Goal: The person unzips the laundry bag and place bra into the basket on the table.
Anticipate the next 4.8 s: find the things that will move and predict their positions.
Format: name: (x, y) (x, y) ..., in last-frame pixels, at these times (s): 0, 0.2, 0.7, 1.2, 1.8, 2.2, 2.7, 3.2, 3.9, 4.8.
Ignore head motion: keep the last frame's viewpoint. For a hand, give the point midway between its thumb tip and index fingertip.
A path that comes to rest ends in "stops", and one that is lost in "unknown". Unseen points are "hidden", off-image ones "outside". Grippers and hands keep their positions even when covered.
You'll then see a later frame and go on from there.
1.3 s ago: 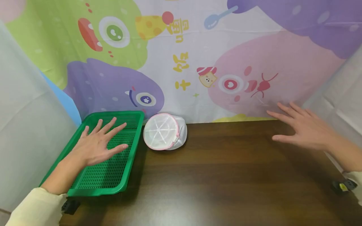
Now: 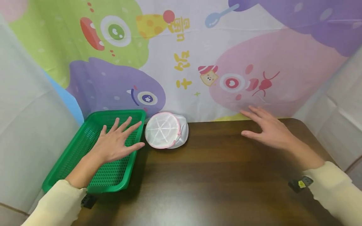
right hand: (236, 122) (231, 122) (224, 120) (215, 118) (203, 120) (196, 121) (189, 121) (185, 121) (181, 122) (177, 127)

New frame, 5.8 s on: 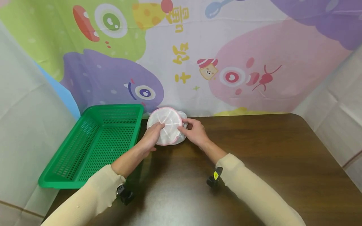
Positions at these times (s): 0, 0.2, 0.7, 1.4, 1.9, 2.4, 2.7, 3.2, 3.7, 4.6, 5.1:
round white mesh laundry bag with pink zipper: (167, 126) (168, 127) (172, 128) (179, 130) (184, 132) (188, 135) (191, 137) (197, 142) (199, 143) (200, 144) (201, 145)
left hand: (161, 123) (162, 124) (165, 126) (166, 127) (170, 128) (173, 130) (176, 132) (181, 137) (181, 137) (182, 135) (182, 142)
right hand: (178, 124) (179, 124) (184, 126) (192, 128) (196, 129) (201, 131) (204, 133) (210, 135) (212, 136) (212, 142) (212, 138)

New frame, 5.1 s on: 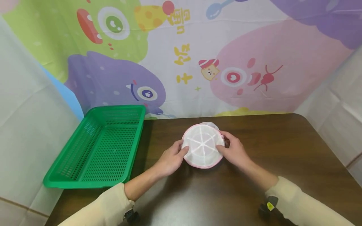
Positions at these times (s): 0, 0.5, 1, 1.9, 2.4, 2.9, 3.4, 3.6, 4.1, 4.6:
left hand: (184, 142) (180, 131) (184, 133) (182, 133) (185, 136) (186, 141) (186, 135) (189, 137) (188, 140) (191, 134)

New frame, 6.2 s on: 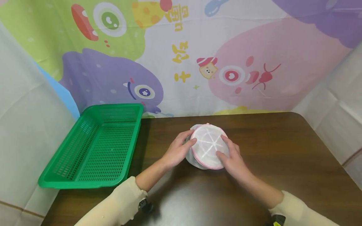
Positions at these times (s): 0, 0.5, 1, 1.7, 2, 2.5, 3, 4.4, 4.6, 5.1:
left hand: (193, 133) (189, 137) (188, 130) (189, 134) (186, 135) (190, 134) (188, 138) (186, 137) (188, 138) (189, 143)
right hand: (215, 143) (214, 139) (215, 142) (212, 140) (214, 141) (214, 144) (214, 140) (211, 145) (209, 149) (212, 143)

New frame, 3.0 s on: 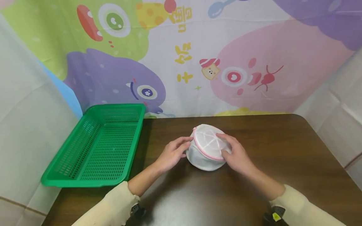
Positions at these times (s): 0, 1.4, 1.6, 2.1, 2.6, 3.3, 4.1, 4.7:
left hand: (189, 139) (188, 137) (190, 139) (190, 144) (185, 135) (187, 141) (190, 134) (188, 131)
right hand: (216, 141) (213, 146) (211, 150) (214, 144) (218, 142) (212, 142) (218, 138) (223, 130)

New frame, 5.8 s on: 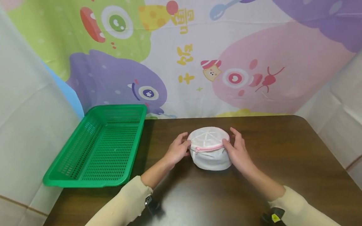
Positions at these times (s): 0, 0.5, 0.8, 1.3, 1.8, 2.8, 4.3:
left hand: (187, 135) (190, 139) (190, 140) (189, 138) (189, 142) (188, 144) (185, 140)

